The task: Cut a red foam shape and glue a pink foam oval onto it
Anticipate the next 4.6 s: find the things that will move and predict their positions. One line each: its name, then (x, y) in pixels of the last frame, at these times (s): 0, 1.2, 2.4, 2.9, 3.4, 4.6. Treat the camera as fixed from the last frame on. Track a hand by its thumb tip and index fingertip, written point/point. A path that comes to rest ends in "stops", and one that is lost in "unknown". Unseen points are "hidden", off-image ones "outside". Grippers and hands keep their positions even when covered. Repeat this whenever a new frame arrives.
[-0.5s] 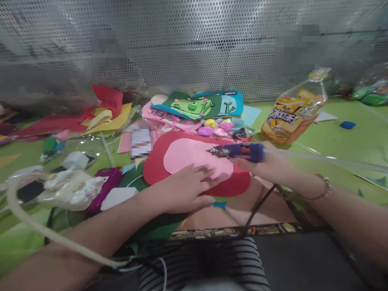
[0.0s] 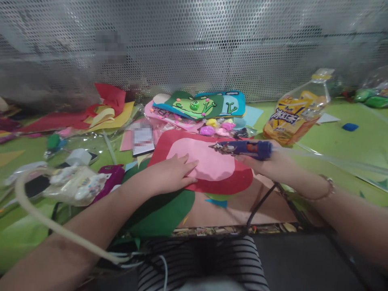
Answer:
red foam shape: (201, 162) (204, 162) (211, 163) (213, 163) stops
pink foam oval: (201, 159) (203, 159) (210, 160) (211, 160) (213, 161) (215, 160)
left hand: (195, 178)/(199, 163) (176, 164)/(176, 170) (187, 179)/(182, 187) (191, 174)/(197, 173) (202, 188)/(210, 179) (214, 203)/(219, 180)
right hand: (235, 156)/(232, 155) (234, 158)/(234, 159) (233, 160)/(234, 162) (232, 161)/(233, 161) (232, 162)/(231, 162) (248, 160)/(244, 154)

